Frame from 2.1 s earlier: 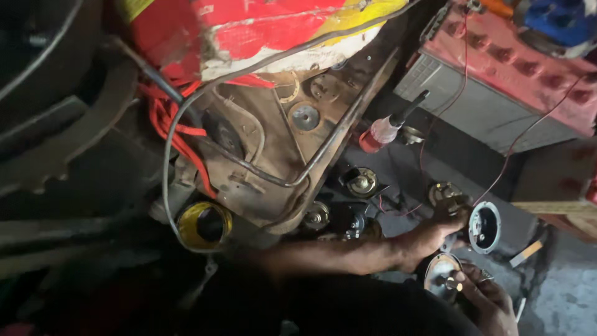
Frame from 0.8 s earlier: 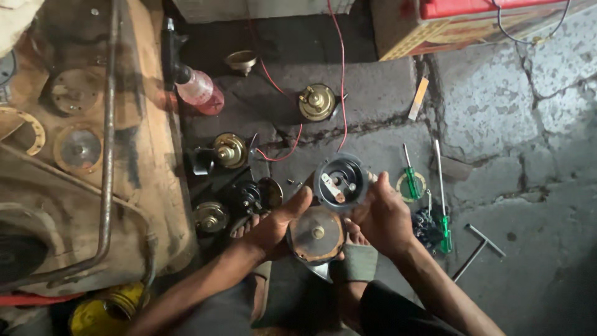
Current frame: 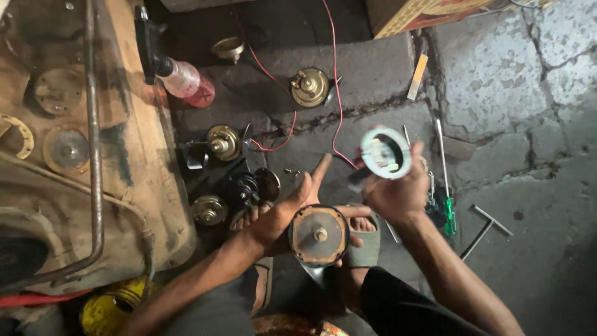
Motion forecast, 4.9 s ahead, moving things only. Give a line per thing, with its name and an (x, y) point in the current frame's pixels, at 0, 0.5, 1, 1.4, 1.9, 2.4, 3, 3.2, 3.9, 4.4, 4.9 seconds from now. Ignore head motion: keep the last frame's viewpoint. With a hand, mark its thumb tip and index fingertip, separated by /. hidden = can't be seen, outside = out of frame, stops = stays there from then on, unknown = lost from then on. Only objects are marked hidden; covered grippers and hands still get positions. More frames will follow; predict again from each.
round black horn housing with metal bracket: (385, 154) (386, 190) (314, 206) (313, 209) (310, 212) (315, 214) (322, 229) (322, 235) (318, 224) (322, 221) (321, 221)
black horn trumpet with rusty diaphragm disc: (319, 234) (308, 205) (304, 220) (303, 222) (304, 228) hidden hidden hidden hidden hidden hidden
left hand: (301, 173)/(330, 157) (282, 160)/(315, 150) (286, 164)/(320, 156) (288, 166)/(322, 160) (283, 163)/(323, 158) (285, 165)/(328, 159) (298, 171)/(346, 175) (303, 173)/(350, 181) (293, 171)/(340, 168) (298, 169)/(334, 165) (297, 167)/(334, 164)
right hand: (420, 142)/(372, 132) (420, 194)/(390, 147) (315, 235)/(321, 180) (325, 234)/(316, 190) (352, 220)/(342, 186) (349, 224)/(340, 198) (379, 232)/(346, 214) (369, 233)/(357, 218) (338, 228)/(314, 184) (329, 248)/(309, 197) (333, 250)/(308, 204)

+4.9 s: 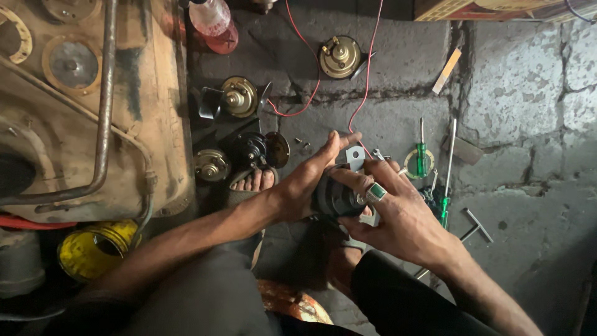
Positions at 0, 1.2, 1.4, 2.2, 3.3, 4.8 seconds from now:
round black horn housing with metal bracket: (340, 194) (293, 156) (260, 150) (253, 174) (280, 173) (283, 168)
black horn trumpet with rusty diaphragm disc: hidden (293, 177) (270, 173) (263, 196) (284, 193) (283, 193)
small metal screw: (306, 145) (306, 145) (306, 145) hidden (308, 177) hidden
left hand: (327, 132)/(360, 139) (278, 121)/(316, 103) (241, 109)/(278, 79) (218, 146)/(258, 100) (261, 141)/(289, 104) (270, 132)/(301, 118)
right hand: (347, 226)/(335, 173) (384, 146)/(402, 117) (362, 166)/(358, 157) (316, 155)/(314, 147) (310, 176)/(314, 172) (310, 187)/(314, 176)

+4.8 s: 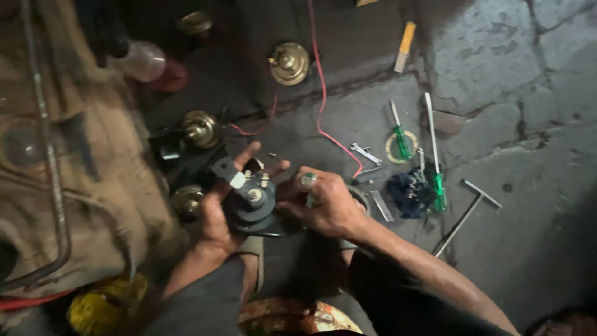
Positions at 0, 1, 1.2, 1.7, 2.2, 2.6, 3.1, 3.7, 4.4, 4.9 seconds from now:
round black horn housing with metal bracket: (251, 200) (255, 200) (253, 200) (253, 200) (257, 197) (259, 196) (255, 196) (265, 197) (128, 250) hidden
black horn trumpet with rusty diaphragm disc: (257, 224) (261, 223) (260, 224) (262, 224) (262, 221) (266, 220) (266, 219) (273, 219) (151, 298) hidden
left hand: (226, 171)/(257, 145) (222, 167)/(256, 144) (221, 167)/(256, 144) (222, 169)/(258, 144) (228, 168)/(261, 143) (230, 166)/(262, 144) (228, 168)/(262, 149) (235, 177)/(271, 151) outside/(85, 143) unknown
right hand: (283, 209)/(283, 198) (290, 211)/(281, 206) (289, 210)/(285, 203) (291, 210)/(291, 194) (289, 208)/(286, 198) (289, 207)/(286, 197) (366, 179)/(366, 182) (381, 202)/(383, 201) (482, 212)/(475, 201) outside

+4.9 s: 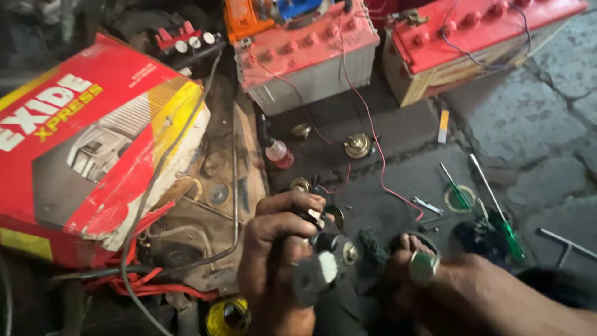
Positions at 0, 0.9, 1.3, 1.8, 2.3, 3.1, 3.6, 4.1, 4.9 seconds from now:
round black horn housing with metal bracket: (329, 257) (338, 247) (341, 249) (343, 248) (342, 249) (344, 253) (341, 255) (343, 251) (355, 244)
left hand: (298, 237)/(306, 228) (301, 246)/(313, 229) (304, 247)/(315, 228) (308, 246)/(318, 228) (308, 247)/(318, 229) (303, 249)/(319, 232) (302, 241)/(317, 226) (305, 231)/(324, 220) (321, 223)/(336, 217)
right hand: (400, 265)/(392, 282) (388, 268)/(374, 273) (394, 255)/(377, 273) (397, 263)/(382, 278) (394, 260)/(381, 276) (384, 298)/(373, 290) (385, 293)/(377, 293) (376, 288)/(386, 297) (361, 282)/(376, 296)

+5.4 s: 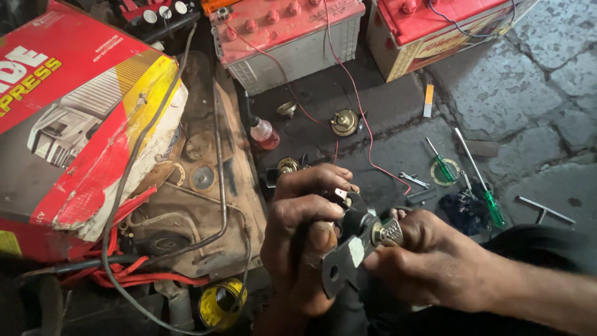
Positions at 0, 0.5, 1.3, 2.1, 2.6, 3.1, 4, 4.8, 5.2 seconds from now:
round black horn housing with metal bracket: (354, 233) (330, 230) (344, 223) (364, 229) (366, 228) (356, 230) (380, 237) stops
black horn trumpet with rusty diaphragm disc: hidden (337, 251) (343, 250) hidden hidden (350, 255) hidden hidden hidden
left hand: (321, 227)/(334, 209) (292, 207)/(308, 195) (306, 207)/(322, 194) (340, 200)/(344, 193) (346, 200)/(348, 192) (331, 200)/(344, 195) (356, 211)/(364, 207) (367, 233)/(374, 225) (364, 242)/(369, 226)
right hand: (375, 259)/(406, 282) (393, 287)/(435, 290) (400, 236)/(384, 280) (409, 277)/(395, 241) (394, 265)/(386, 254) (397, 298)/(386, 281) (426, 299)/(402, 253) (393, 263)/(413, 295) (393, 260)/(411, 293)

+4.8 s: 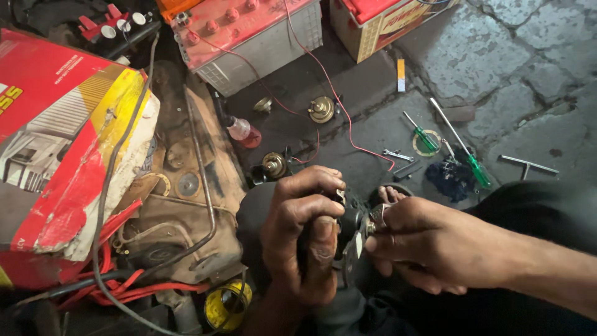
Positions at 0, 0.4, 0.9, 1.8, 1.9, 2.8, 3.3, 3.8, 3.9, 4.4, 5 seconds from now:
round black horn housing with metal bracket: (350, 227) (347, 226) (343, 221) (334, 212) (333, 213) (313, 207) (321, 209) (339, 222) (337, 220) (342, 214) (344, 216)
left hand: (326, 219)/(335, 210) (321, 228)/(329, 212) (318, 230)/(323, 206) (336, 236)/(327, 218) (335, 235)/(328, 219) (271, 222)/(280, 196) (287, 230)/(292, 206) (302, 199)/(317, 196) (304, 197)/(318, 193) (312, 189)/(327, 185) (314, 189)/(328, 185)
right hand: (369, 245)/(392, 274) (368, 242)/(388, 272) (366, 237)/(378, 271) (363, 228)/(361, 259) (361, 228)/(358, 258) (356, 228)/(351, 261) (348, 238)/(334, 254) (347, 251)/(350, 243) (349, 253)/(352, 240) (354, 238)/(360, 252) (351, 242)/(364, 263)

